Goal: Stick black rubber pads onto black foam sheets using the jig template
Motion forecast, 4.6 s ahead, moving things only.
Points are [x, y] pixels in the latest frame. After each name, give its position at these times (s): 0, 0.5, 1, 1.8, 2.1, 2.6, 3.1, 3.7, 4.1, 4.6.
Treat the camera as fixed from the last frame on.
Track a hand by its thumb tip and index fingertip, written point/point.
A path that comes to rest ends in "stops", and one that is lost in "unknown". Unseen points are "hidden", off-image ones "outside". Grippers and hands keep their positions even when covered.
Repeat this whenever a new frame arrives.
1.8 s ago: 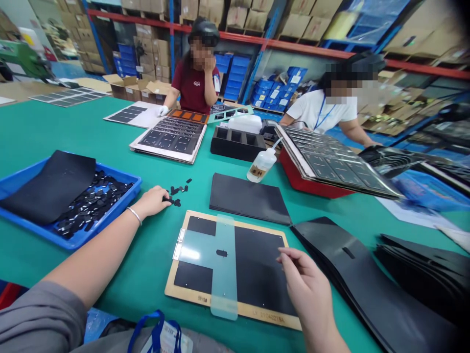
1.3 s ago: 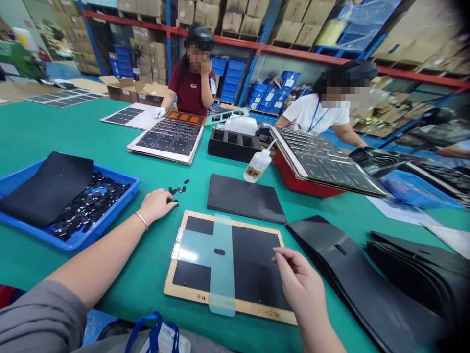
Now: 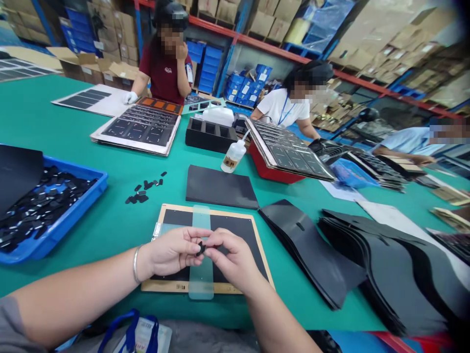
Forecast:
small black rubber pad: [201, 247] [205, 243] [201, 243] [201, 246] [196, 237] [200, 241] stops
left hand: [203, 251]/[215, 235] [205, 243]/[206, 249] [197, 243]/[198, 252] [198, 247]/[197, 255] [192, 237]/[195, 241] [196, 238]/[201, 240] [197, 243]/[200, 247] [192, 262]/[196, 245] [187, 240]/[187, 226] [186, 236]/[183, 225]

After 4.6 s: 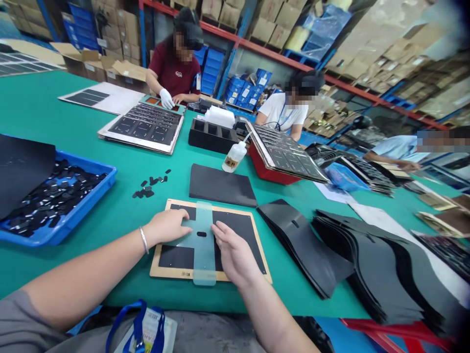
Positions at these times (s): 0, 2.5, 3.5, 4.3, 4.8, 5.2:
translucent green T-shaped jig template: [200, 238] [123, 218] stops
black foam sheet: [213, 238] [303, 242] stops
black foam sheet: [222, 184] [222, 184] [222, 182] [228, 159] [198, 226] [193, 249]
left hand: [191, 229]/[188, 219] [177, 203]/[176, 184] [175, 205]/[179, 202] [178, 205]/[180, 205] unknown
right hand: [221, 232]/[217, 220] [351, 273]/[363, 276] [214, 196]/[217, 197] [242, 165]/[241, 165] [203, 257]/[206, 257] [202, 215]/[202, 217]

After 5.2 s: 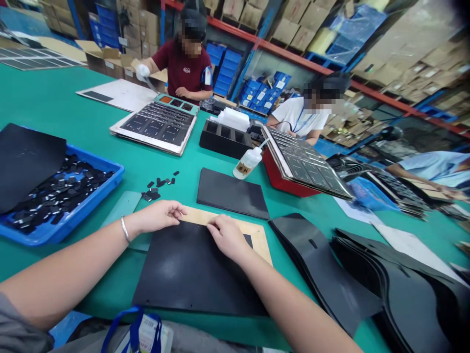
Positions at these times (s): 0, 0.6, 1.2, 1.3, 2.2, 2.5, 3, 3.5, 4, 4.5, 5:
translucent green T-shaped jig template: [123, 215] [123, 215] [123, 215] [123, 215] [123, 215] [123, 215] [119, 234] [210, 252] stops
black foam sheet: [197, 269] [212, 253] [213, 254] [213, 254] [224, 255] stops
small black rubber pad: hidden hidden hidden hidden hidden hidden hidden hidden [157, 194] [160, 176] [213, 247]
left hand: [179, 223]/[187, 215] [183, 210]/[188, 211] [187, 217]/[192, 213] [189, 224]/[194, 212] [187, 244]/[192, 221] [162, 316]/[186, 281] [136, 272]/[140, 248] [159, 205]/[161, 201] [156, 196]/[154, 195] [164, 180]/[159, 180] [212, 247]/[213, 244]
right hand: [209, 226]/[208, 227] [219, 218]/[222, 222] [220, 219]/[222, 221] [219, 219]/[222, 221] [204, 248]/[209, 226] [200, 322]/[196, 282] [226, 309]/[216, 288] [244, 269]/[238, 258] [232, 264]/[225, 260] [236, 261]/[229, 258] [212, 250]/[207, 241]

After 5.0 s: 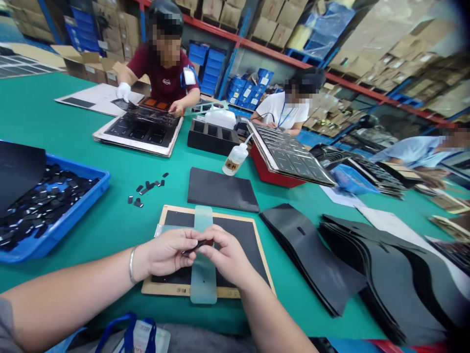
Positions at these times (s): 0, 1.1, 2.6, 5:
small black rubber pad: [201, 243] [188, 232] [197, 237] [200, 236]
left hand: [201, 243]/[202, 240] [189, 228]/[196, 228] [197, 236]/[198, 244] [196, 235]/[199, 235]

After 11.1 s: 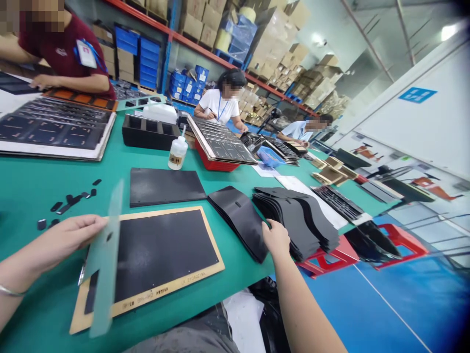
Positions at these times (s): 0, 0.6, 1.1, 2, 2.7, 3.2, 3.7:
translucent green T-shaped jig template: [106, 253] [144, 250] stops
small black rubber pad: hidden [133, 248] [137, 244] [134, 245] [137, 245] [138, 238] [144, 243]
left hand: [110, 219]/[110, 231] [131, 267]/[148, 238] [136, 248]/[136, 254] [129, 248]/[129, 257] [131, 249]/[131, 258] [133, 238]/[141, 239] [139, 241]/[145, 243]
right hand: [264, 222]/[265, 219] [137, 251]/[128, 246] [140, 242]/[140, 248] [139, 244]/[131, 247] [145, 242]/[141, 250] unknown

